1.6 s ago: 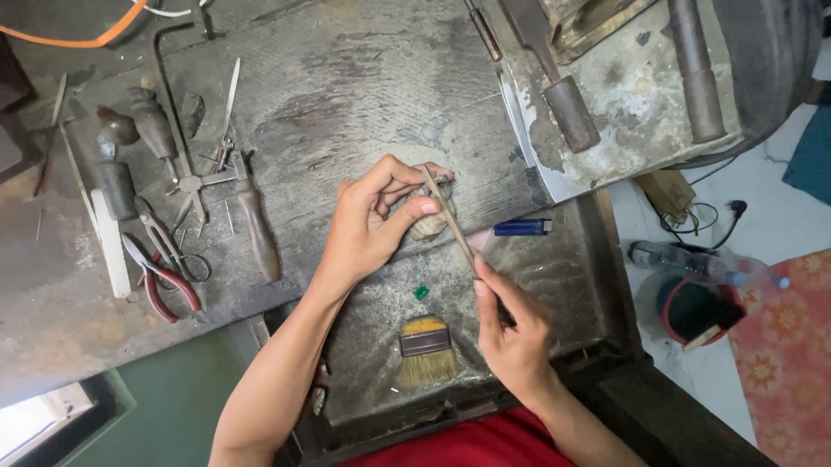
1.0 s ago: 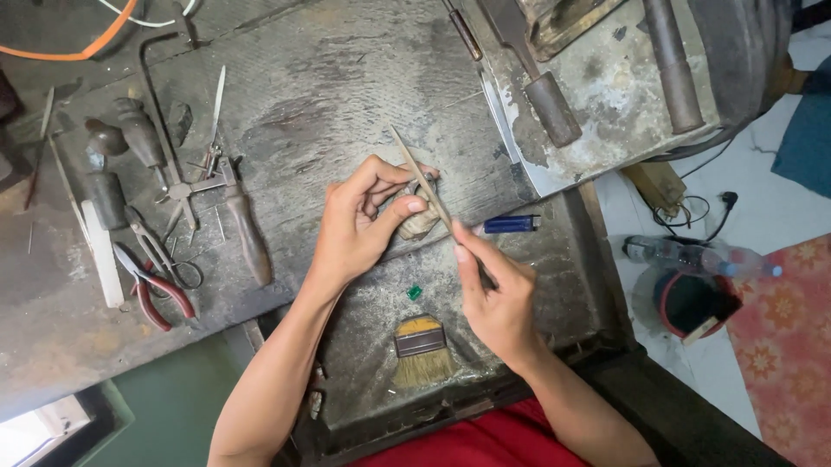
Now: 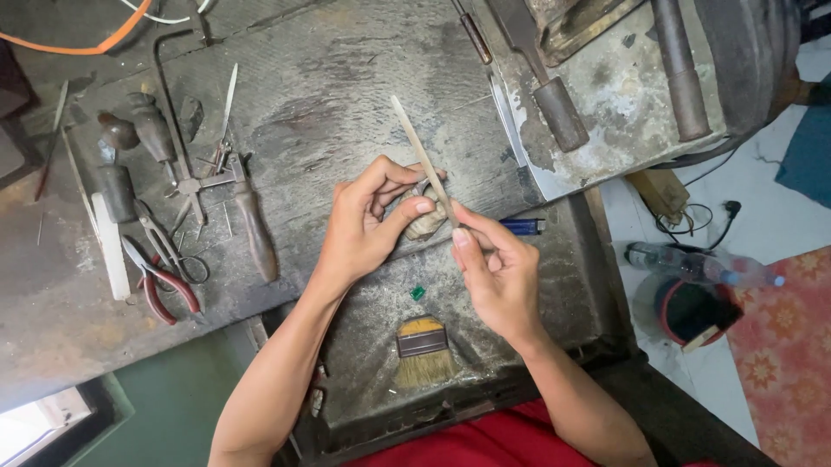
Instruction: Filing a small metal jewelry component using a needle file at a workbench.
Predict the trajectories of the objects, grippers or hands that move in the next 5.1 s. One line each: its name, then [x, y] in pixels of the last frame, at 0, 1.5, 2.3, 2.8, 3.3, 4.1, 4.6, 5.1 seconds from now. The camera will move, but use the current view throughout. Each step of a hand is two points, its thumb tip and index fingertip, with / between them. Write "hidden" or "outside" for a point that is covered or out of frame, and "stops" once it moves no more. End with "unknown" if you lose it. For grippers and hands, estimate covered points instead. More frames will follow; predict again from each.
slim metal needle file: [434, 179] [435, 173] [471, 192] [473, 191] [473, 191] [494, 189] [496, 201] [497, 233]
silver ring: [426, 188] [428, 187] [426, 193] [424, 182] [426, 177] [427, 182] [430, 188] [450, 214]
left hand: [429, 203]/[420, 180] [431, 205]/[420, 181] [454, 204]/[419, 179] [433, 202]/[427, 166] [425, 194]/[432, 160] [431, 196]/[428, 159] [449, 207]/[436, 171] [447, 228]/[461, 202]
right hand: [461, 243]/[452, 212] [473, 233]/[460, 199] [491, 230]/[487, 205] [483, 420]/[496, 382] [576, 334]/[549, 336] [506, 246]/[509, 217] [505, 255]/[511, 227] [511, 263]/[511, 238]

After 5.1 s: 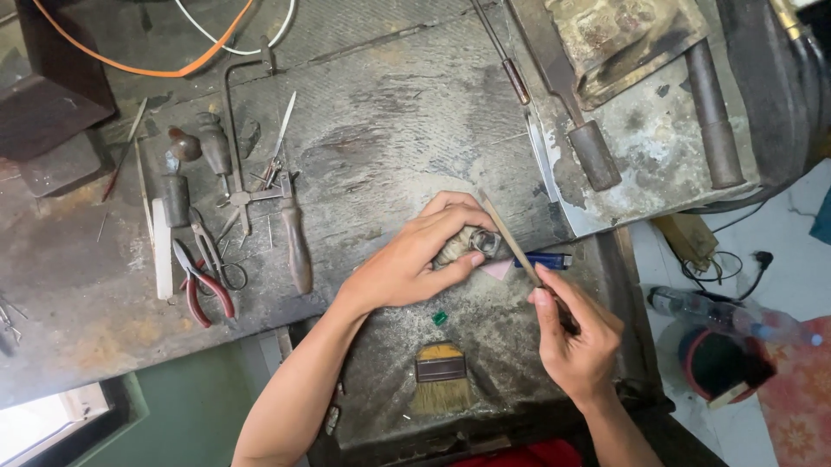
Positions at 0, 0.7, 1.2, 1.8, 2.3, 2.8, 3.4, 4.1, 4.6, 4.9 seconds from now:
slim metal needle file: [526, 263] [518, 280] [518, 288] [497, 253] [502, 254] [496, 250] [502, 258] [511, 270] [504, 259] [518, 285]
left hand: [479, 255]/[494, 231] [498, 282]/[498, 247] [501, 279]/[502, 243] [496, 274]/[495, 237] [500, 273]/[499, 237] stops
right hand: [538, 294]/[540, 270] [530, 308]/[533, 285] [526, 310]/[531, 293] [510, 287]/[515, 265] [517, 288]/[520, 267] [518, 282]/[511, 268] [523, 288]/[515, 272] [527, 294]/[527, 276] [527, 286]/[520, 271] [533, 303]/[526, 288]

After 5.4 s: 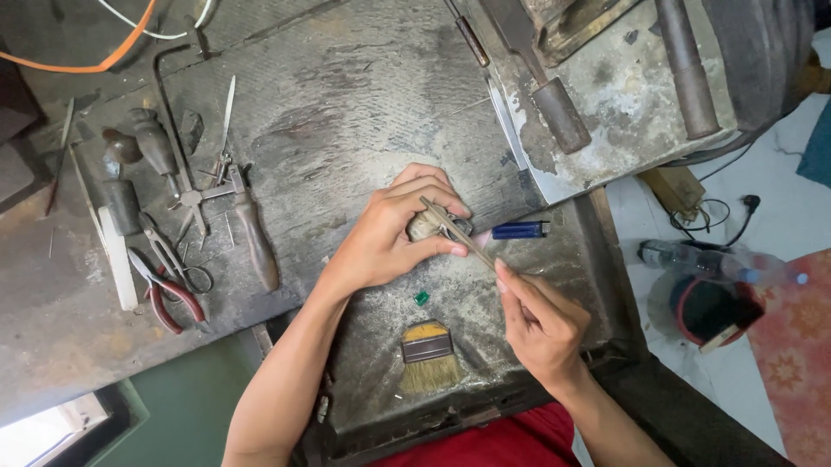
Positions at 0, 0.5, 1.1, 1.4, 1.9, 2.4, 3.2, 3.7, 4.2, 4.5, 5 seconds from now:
slim metal needle file: [484, 257] [488, 258] [464, 234] [487, 260] [486, 257] [482, 253] [488, 262] [486, 228] [514, 289] [489, 264] [484, 257]
right hand: [499, 276]/[491, 262] [502, 278]/[501, 262] [488, 259]/[479, 245] [503, 275]/[496, 263] [501, 274]/[493, 261] [494, 272]/[494, 258] [502, 277]/[494, 265] [507, 269]/[501, 245] [527, 312]/[526, 296] [506, 289]/[505, 274] [507, 280]/[497, 268]

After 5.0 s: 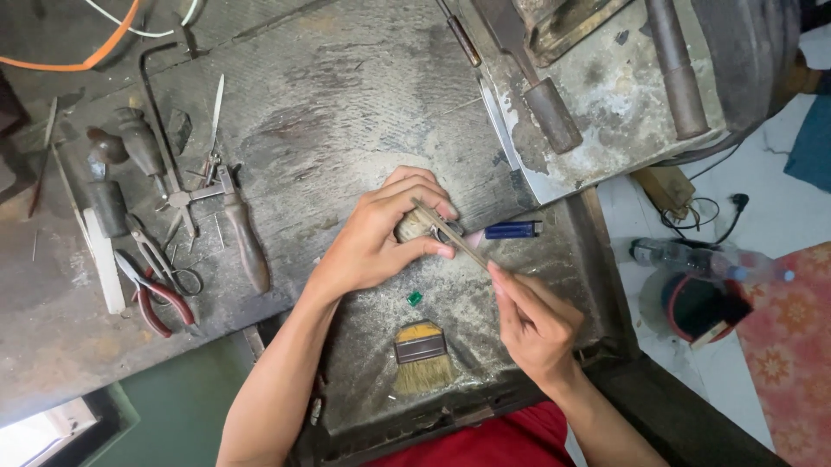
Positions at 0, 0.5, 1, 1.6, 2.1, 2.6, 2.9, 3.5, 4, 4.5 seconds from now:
slim metal needle file: [476, 257] [474, 258] [474, 259] [489, 263] [495, 262] [493, 261] [471, 245] [478, 252] [457, 234] [454, 231]
right hand: [499, 280]/[490, 268] [497, 278]/[486, 266] [494, 279]/[487, 267] [509, 283]/[502, 269] [515, 285]/[508, 269] [516, 284]/[508, 271] [499, 264]/[487, 253] [502, 270]/[489, 254] [489, 255]/[475, 244] [486, 252]/[472, 240]

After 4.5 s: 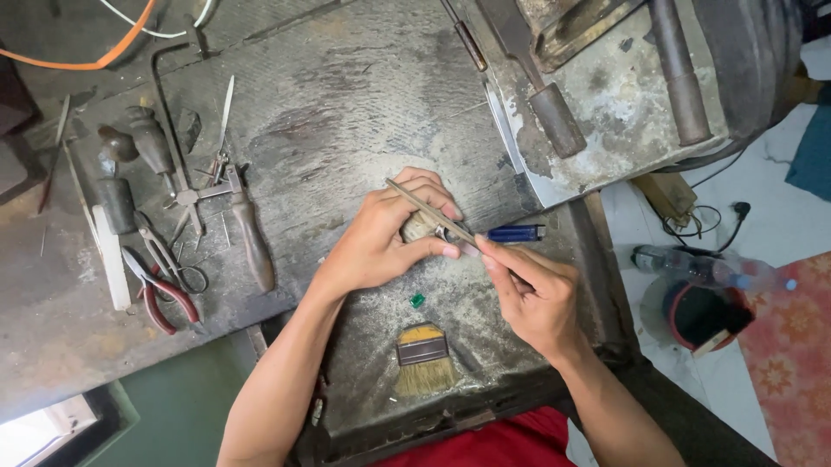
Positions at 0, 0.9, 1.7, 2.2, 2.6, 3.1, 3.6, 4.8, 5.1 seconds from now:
slim metal needle file: [460, 232] [478, 255] [472, 238] [478, 242] [506, 252] [478, 257] [471, 239] [488, 255] [490, 230]
right hand: [491, 254]/[477, 242] [496, 281]/[493, 261] [492, 271]/[501, 243] [499, 278]/[509, 248] [520, 284]/[522, 263] [495, 283]/[493, 262] [494, 265]/[482, 248] [504, 273]/[493, 258] [509, 263]/[498, 240]

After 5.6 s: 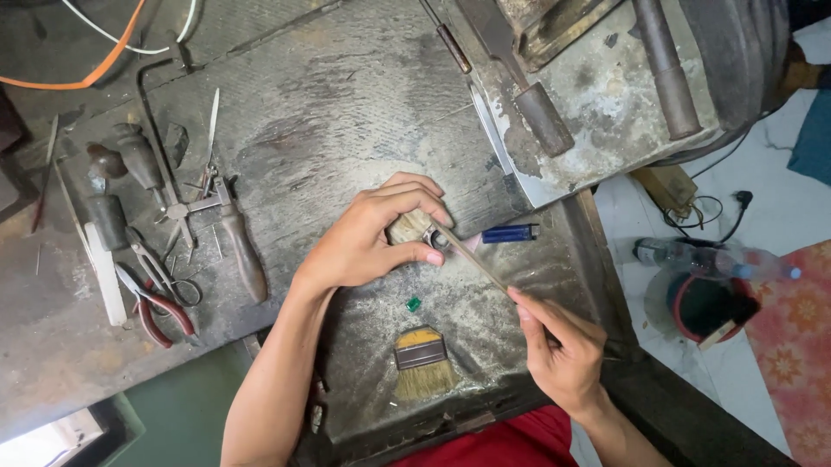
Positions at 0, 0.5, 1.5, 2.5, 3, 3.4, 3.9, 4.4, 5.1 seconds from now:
slim metal needle file: [496, 282] [470, 256] [466, 228] [478, 261] [486, 270] [481, 271] [480, 272] [481, 267] [484, 260]
right hand: [519, 311]/[515, 291] [502, 280]/[488, 267] [501, 262]/[485, 246] [498, 287]/[495, 265] [502, 293]/[500, 272] [501, 289]/[488, 271] [498, 286]/[486, 271] [498, 282]/[486, 266] [503, 288]/[496, 270]

